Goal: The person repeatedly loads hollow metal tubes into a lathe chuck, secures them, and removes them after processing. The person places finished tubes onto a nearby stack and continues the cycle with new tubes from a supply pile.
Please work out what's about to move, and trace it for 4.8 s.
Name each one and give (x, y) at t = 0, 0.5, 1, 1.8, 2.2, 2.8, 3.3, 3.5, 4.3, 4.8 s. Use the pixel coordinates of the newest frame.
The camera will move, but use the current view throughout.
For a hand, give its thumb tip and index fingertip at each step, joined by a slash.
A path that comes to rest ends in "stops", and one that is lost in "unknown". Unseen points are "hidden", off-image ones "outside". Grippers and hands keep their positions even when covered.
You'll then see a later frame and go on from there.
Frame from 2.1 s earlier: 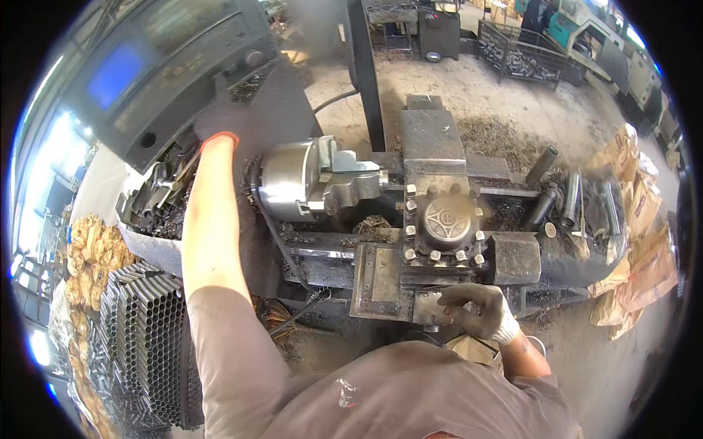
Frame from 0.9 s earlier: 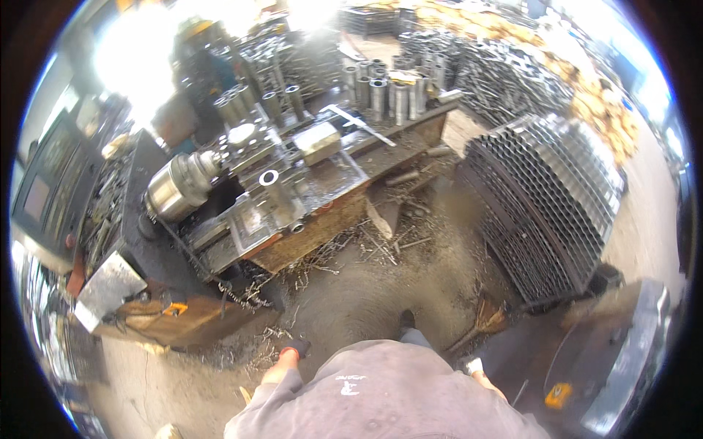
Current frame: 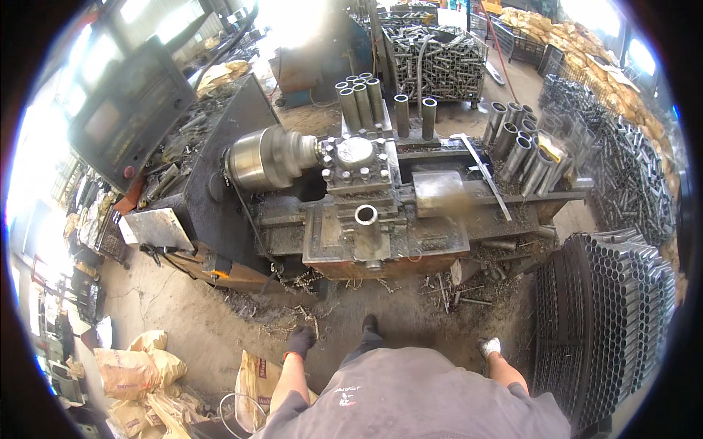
hollow steel tube: hidden (320, 147) (320, 147) (320, 147) (323, 149) (383, 136) hidden hidden hidden hidden
hollow steel tube: (368, 228) (368, 228) (368, 228) (368, 228) (368, 228) (368, 228) (362, 228) (346, 213) (355, 144) (353, 153)
left hand: (314, 332)/(312, 330) (218, 291)/(218, 294) (242, 301)/(251, 303) (315, 348)/(312, 347) (318, 338)/(320, 339) (288, 294)/(291, 296) (304, 251)/(308, 245) (300, 249)/(303, 244) (299, 231)/(301, 228) (308, 181)/(306, 179)
right hand: (477, 340)/(478, 340) (497, 269)/(498, 263) (331, 150)/(328, 138) (324, 136)/(331, 129) (338, 165)/(343, 162) (398, 154)/(400, 148) (365, 235)/(359, 220) (356, 211)/(349, 198) (381, 145)/(381, 136) (379, 151)/(378, 143)

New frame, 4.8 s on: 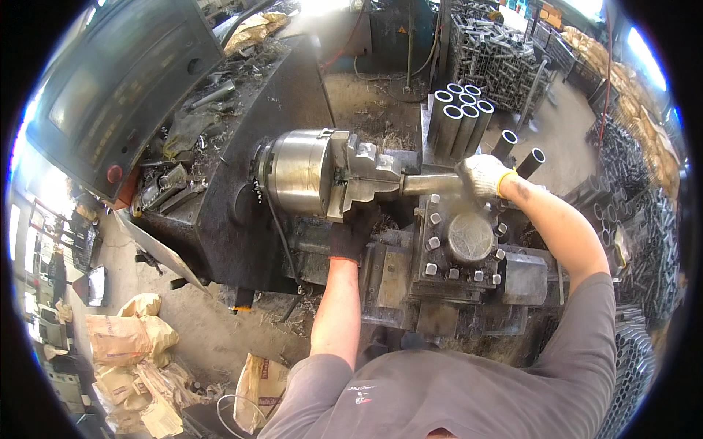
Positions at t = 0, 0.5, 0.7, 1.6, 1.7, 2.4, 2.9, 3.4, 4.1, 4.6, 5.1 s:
hollow steel tube: hidden hidden hidden hidden hidden hidden hidden hidden hidden (582, 215) (472, 360)
hollow steel tube: (433, 184) (434, 187) (433, 189) (433, 185) (431, 184) (426, 186) (423, 188) (401, 184) (406, 176) stops
left hand: (368, 207)/(363, 198) (376, 194)/(364, 179) (373, 197)/(362, 182) (327, 228)/(325, 226) (293, 229)/(294, 223) (255, 306)/(263, 305) (216, 313)/(233, 318) (216, 313)/(233, 317) (220, 309)/(226, 309) (156, 142)/(138, 129) (325, 352)/(319, 351)
right hand: (468, 196)/(468, 183) (468, 203)/(470, 188) (469, 203)/(471, 187) (470, 199)/(472, 188) (464, 200)/(468, 188) (453, 206)/(454, 193) (447, 207)/(448, 193) (421, 196)/(408, 165) (477, 192)/(478, 185) (566, 229)/(574, 213) (454, 375)/(457, 351)

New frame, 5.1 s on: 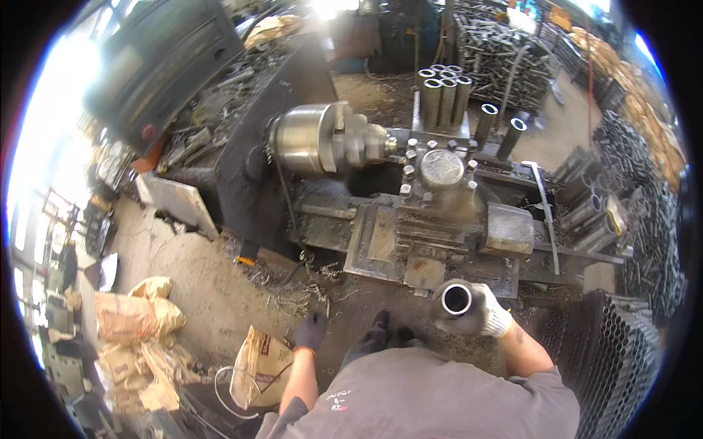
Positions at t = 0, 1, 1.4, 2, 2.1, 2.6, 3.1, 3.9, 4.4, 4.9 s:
hollow steel tube: hidden hidden hidden hidden hidden hidden outside outside hidden (227, 398)
hollow steel tube: (456, 304) outside outside stops
left hand: (322, 318)/(317, 318) outside outside outside outside outside unknown
right hand: (439, 323)/(441, 295) outside outside unknown

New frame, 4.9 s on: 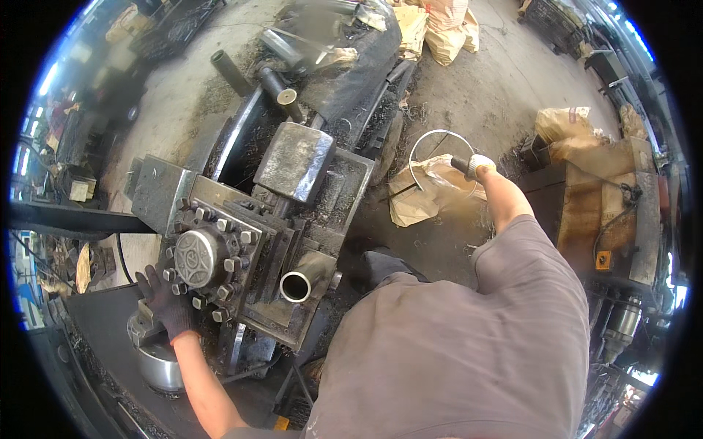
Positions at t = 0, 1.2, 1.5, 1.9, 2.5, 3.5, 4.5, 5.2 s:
hollow steel tube: (306, 277) (177, 238) (184, 250) (158, 284) (153, 297) hidden hidden hidden
left hand: (183, 278)/(169, 261) (296, 421)/(291, 414) (298, 432)/(295, 422) (296, 430)/(296, 420) (101, 386)/(82, 398) (507, 360)/(509, 354) (447, 413)/(448, 405) outside/(430, 434)
right hand: (466, 177)/(471, 167) (192, 203)/(187, 195) (194, 235)/(195, 228) (163, 270)/(143, 260) (301, 255)/(274, 261) (392, 422)/(388, 423) outside outside

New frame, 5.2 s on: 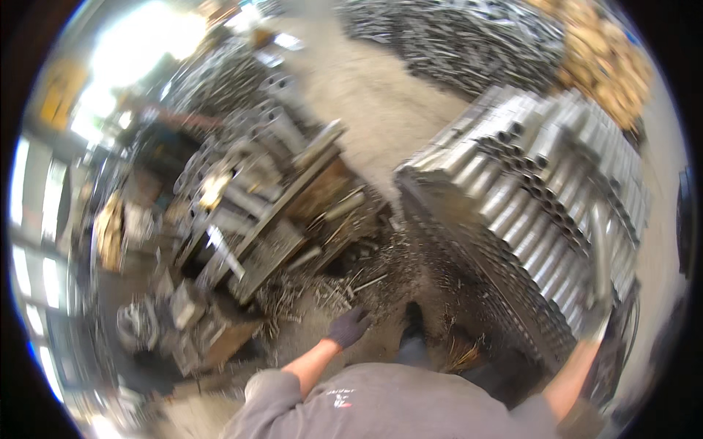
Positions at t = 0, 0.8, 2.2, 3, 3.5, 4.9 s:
hollow steel tube: hidden (140, 309) (140, 309) (148, 299) (168, 279) hidden
hollow steel tube: hidden (184, 380) (161, 352) (161, 352) (161, 352) (165, 286)
hollow steel tube: (600, 252) (209, 372) (168, 354) stops
left hand: (369, 319)/(363, 311) (198, 374)/(191, 369) (191, 401)/(196, 400) (157, 340)/(145, 334) (150, 296)/(144, 291) (182, 392)/(187, 390)
right hand: (610, 256)/(604, 246) (211, 379)/(210, 357) (140, 296)/(145, 294) (157, 305)/(158, 296) (175, 279)/(179, 268) (168, 286)/(169, 277)

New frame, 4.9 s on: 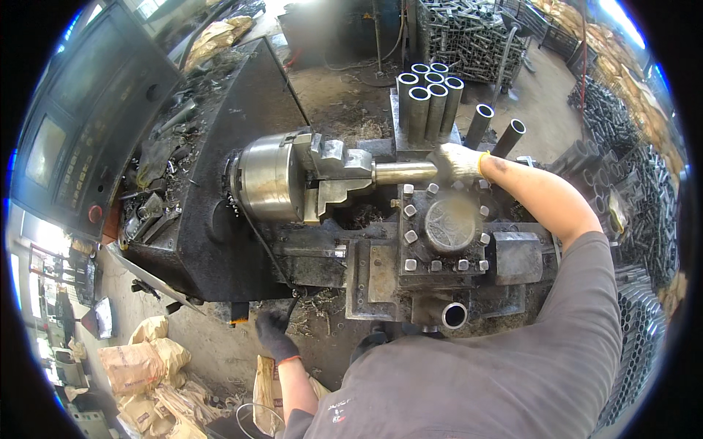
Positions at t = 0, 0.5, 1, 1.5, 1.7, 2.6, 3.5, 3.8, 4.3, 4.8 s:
hollow steel tube: hidden (444, 176) (441, 158) (528, 138) (545, 239) outside outside outside outside outside
hollow steel tube: (406, 172) (375, 166) (384, 161) (384, 161) (384, 161) hidden hidden hidden hidden hidden
brown paper sack: (275, 397) (275, 397) (275, 397) (275, 397) (275, 397) (275, 397) (278, 417) (283, 413) (273, 402) outside
left hand: (257, 313)/(266, 312) (222, 326)/(238, 331) (218, 325)/(216, 324) (124, 171)/(100, 155) (156, 208)/(131, 192) outside outside outside outside outside
right hand: (433, 184)/(436, 173) (383, 178)/(369, 169) (459, 174)/(456, 159) (523, 141)/(533, 123) (527, 244)/(522, 234) (307, 438)/(301, 432) (262, 426)/(264, 425) (278, 408)/(271, 415) (301, 421)/(301, 416) outside

